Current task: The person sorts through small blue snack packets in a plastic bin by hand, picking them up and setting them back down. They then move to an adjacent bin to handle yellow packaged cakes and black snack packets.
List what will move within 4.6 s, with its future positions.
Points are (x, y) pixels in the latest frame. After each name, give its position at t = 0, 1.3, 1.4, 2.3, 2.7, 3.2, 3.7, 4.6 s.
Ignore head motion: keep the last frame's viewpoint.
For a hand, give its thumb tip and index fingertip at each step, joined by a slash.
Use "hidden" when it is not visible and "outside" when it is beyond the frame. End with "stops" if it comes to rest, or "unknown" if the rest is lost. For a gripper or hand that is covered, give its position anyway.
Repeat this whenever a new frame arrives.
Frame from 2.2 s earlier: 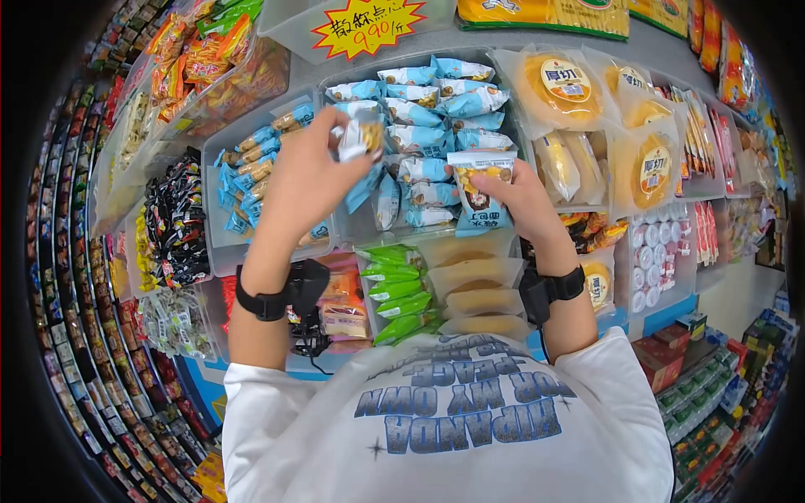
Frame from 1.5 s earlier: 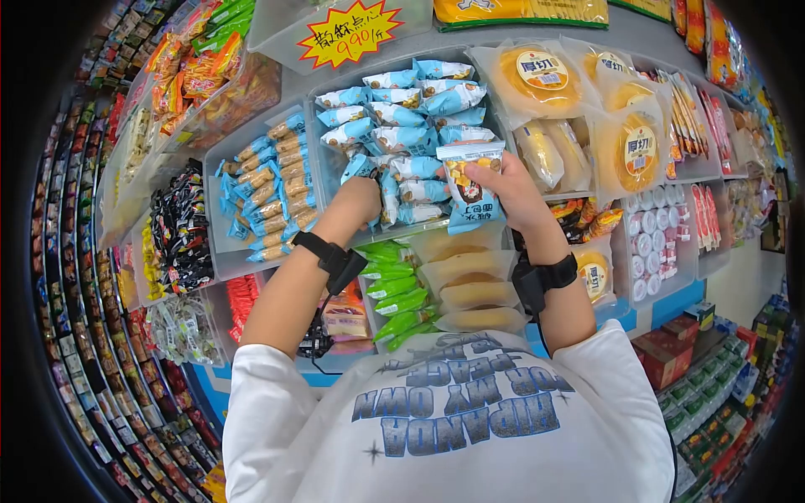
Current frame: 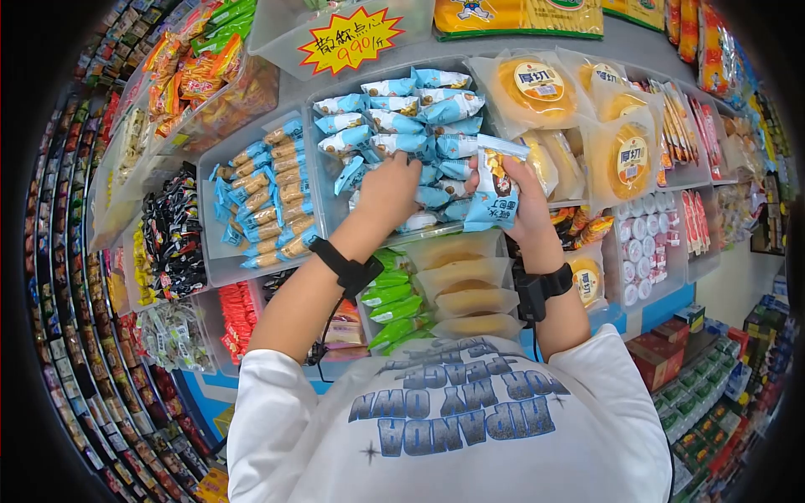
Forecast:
bunch of blue snack packets: (496, 185) (497, 193) (492, 194) (517, 170) (525, 168) (521, 174) (522, 172) (513, 169)
blue and white snack packet: hidden hidden hidden hidden hidden hidden (391, 133) (416, 164)
left hand: (411, 202)/(412, 171) (373, 159)/(350, 135) (390, 151)/(359, 139) (417, 199)/(408, 185) (414, 209)/(415, 193) (412, 200)/(408, 196) (381, 166)/(368, 139) (414, 188)/(408, 159)
right hand: (507, 154)/(481, 150) (504, 157)/(476, 158) (497, 149)/(466, 153) (544, 146)/(509, 133) (556, 144)/(521, 129) (559, 151)/(522, 129) (558, 152)/(519, 134) (551, 147)/(509, 136)

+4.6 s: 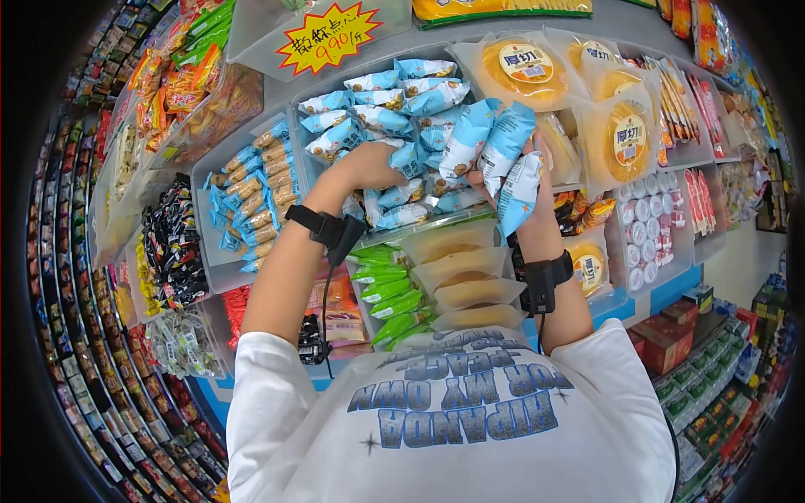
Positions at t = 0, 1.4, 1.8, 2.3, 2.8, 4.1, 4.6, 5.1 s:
bunch of blue snack packets: (502, 156) (501, 177) (544, 221) (542, 231) (549, 226) (521, 220) stops
blue and white snack packet: (405, 157) (442, 154) (517, 235) (462, 296) stops
blue and white snack packet: hidden hidden hidden hidden hidden (362, 172) (369, 186) (358, 204)
left hand: (404, 182)/(398, 152) (438, 152)/(430, 150) (508, 204)/(503, 153) (448, 184)/(454, 154) (437, 128)/(431, 119) (346, 184)/(338, 178) (351, 180)/(359, 164) (349, 242)/(351, 233)
right hand: (541, 131)/(495, 122) (521, 146)/(497, 149) (555, 190)/(524, 182) (564, 205)/(530, 204) (576, 203)/(545, 196) (547, 196)/(519, 192) (547, 199)/(516, 194) (539, 190)/(505, 190)

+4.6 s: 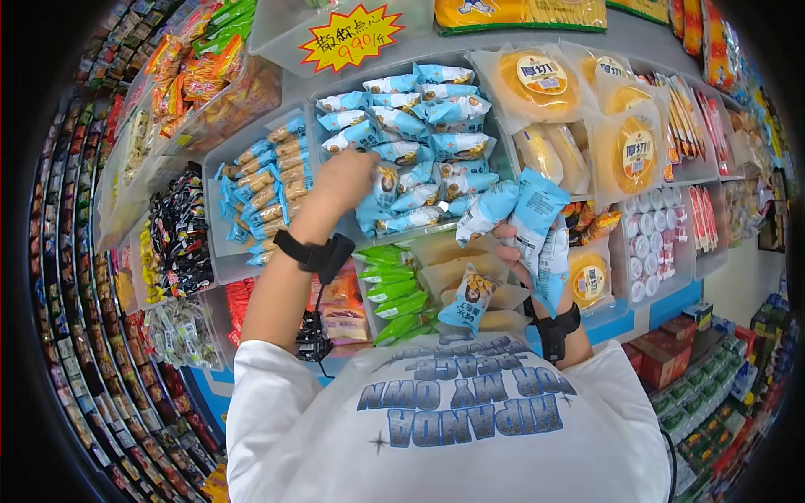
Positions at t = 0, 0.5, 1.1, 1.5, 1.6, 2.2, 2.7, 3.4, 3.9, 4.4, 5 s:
blue and white snack packet: (382, 186) (373, 203) hidden hidden hidden hidden hidden hidden hidden hidden hidden
blue and white snack packet: (350, 137) (350, 137) (350, 137) (350, 137) (350, 137) (350, 137) (359, 136) (410, 201) stops
left hand: (365, 179)/(374, 164) (362, 240)/(364, 230) (353, 181)/(353, 181) (374, 186)/(359, 163) (382, 196)/(357, 163) (386, 176)/(352, 151) (363, 138)/(351, 120) (384, 169)/(380, 158) (395, 168)/(395, 156) (377, 176)/(363, 169) (349, 153)/(339, 150)
right hand: (557, 207)/(528, 202) (550, 199)/(517, 197) stops

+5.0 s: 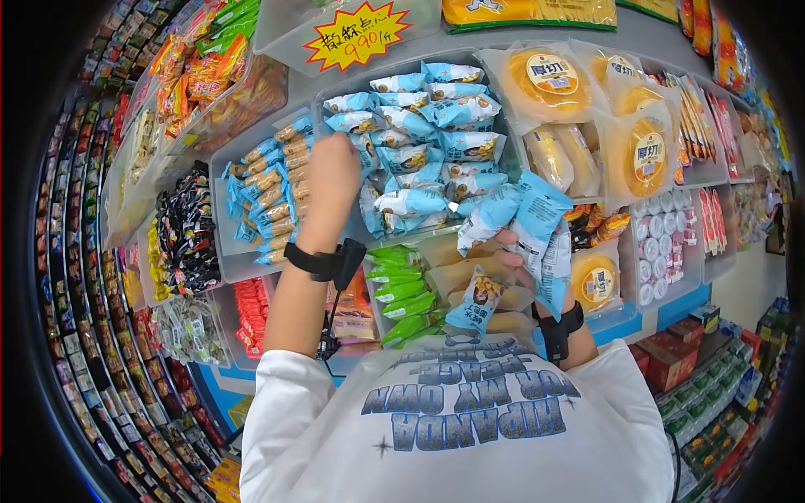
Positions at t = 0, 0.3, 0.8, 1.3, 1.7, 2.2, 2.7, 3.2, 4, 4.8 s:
bunch of blue snack packets: (530, 226) (530, 226) (530, 227) (523, 227) (516, 229) stops
blue and white snack packet: (364, 153) (372, 158) (374, 149) (378, 146) (379, 147) (380, 160) (380, 159) (377, 167) hidden hidden
left hand: (356, 153)/(346, 149) (382, 185)/(359, 162) (372, 173)/(357, 153) (392, 166)/(361, 149) (381, 176)/(371, 157) (377, 184)/(370, 164) (388, 197)/(370, 162) (378, 210)/(363, 192) (356, 164)/(366, 148) (368, 162)/(368, 159)
right hand: (554, 204)/(523, 203) (554, 204)/(524, 203) (557, 208)/(524, 203) (547, 205)/(517, 204) (542, 204)/(509, 204) (536, 203)/(509, 207) (537, 205)/(507, 207) (540, 208)/(508, 207) (534, 209)/(502, 208) (539, 208)/(502, 210)

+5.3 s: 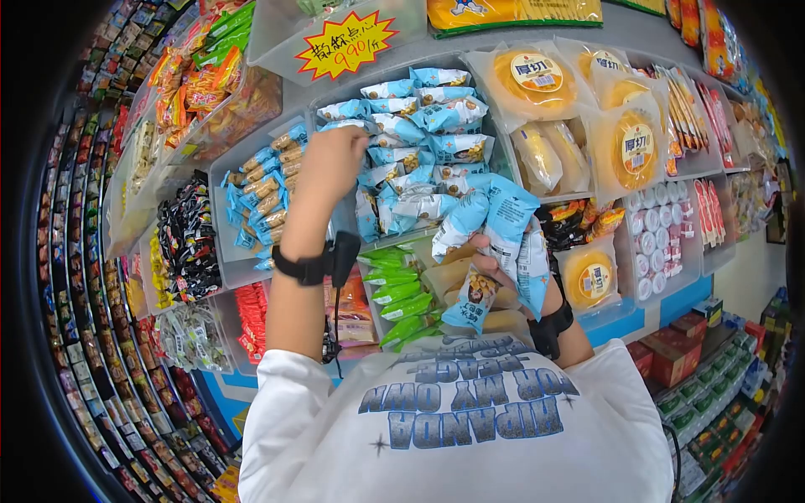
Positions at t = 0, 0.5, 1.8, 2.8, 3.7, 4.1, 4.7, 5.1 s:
bunch of blue snack packets: (503, 229) (488, 245) (502, 234) (470, 241) (500, 302) (485, 338) (501, 366) (550, 367)
blue and white snack packet: hidden (424, 212) (378, 153) (361, 176) (402, 191) stops
blue and white snack packet: hidden hidden hidden hidden hidden hidden (502, 351) (467, 296)
left hand: (367, 140)/(363, 138) (428, 243)/(416, 197) (361, 164)/(358, 129) (362, 206)/(360, 189) (477, 316)/(458, 256) (485, 371)/(474, 305) (474, 407)/(482, 366) (464, 352)/(446, 312)
right hand: (526, 204)/(487, 206) (500, 214)/(453, 228) (523, 198)/(473, 189) (470, 216)/(461, 219) (512, 280)/(501, 272) (496, 319)/(512, 289) (528, 347)/(507, 325) (580, 371)/(514, 321)

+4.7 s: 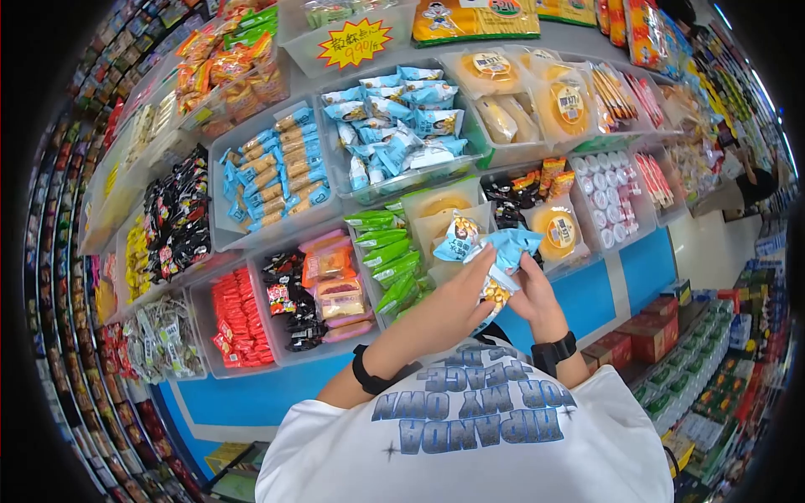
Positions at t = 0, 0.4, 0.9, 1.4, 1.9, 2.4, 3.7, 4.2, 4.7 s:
bunch of blue snack packets: (502, 264) (545, 258) (515, 232) (500, 215) (497, 217) (494, 213) (503, 208) (491, 215) (499, 217)
blue and white snack packet: (493, 293) (456, 232) (447, 256) (431, 279) stops
blue and white snack packet: (390, 109) (390, 109) (390, 109) (394, 106) (384, 98) (381, 118) hidden (367, 134) (370, 145)
left hand: (489, 304)/(489, 246) (471, 233)/(450, 197) (425, 156)/(428, 144) (381, 118)/(398, 101) (372, 108)/(372, 93) (347, 119)/(346, 111) (434, 103)/(428, 81) (353, 137)/(351, 119) (360, 140)/(350, 136)
right hand: (520, 251)/(497, 242) (573, 246)/(503, 230) (540, 222)/(486, 215) (517, 201)/(482, 196) (513, 202)/(481, 198) (510, 200)/(477, 197) (519, 197)/(486, 188) (507, 202)/(472, 196) (515, 204)/(482, 197)

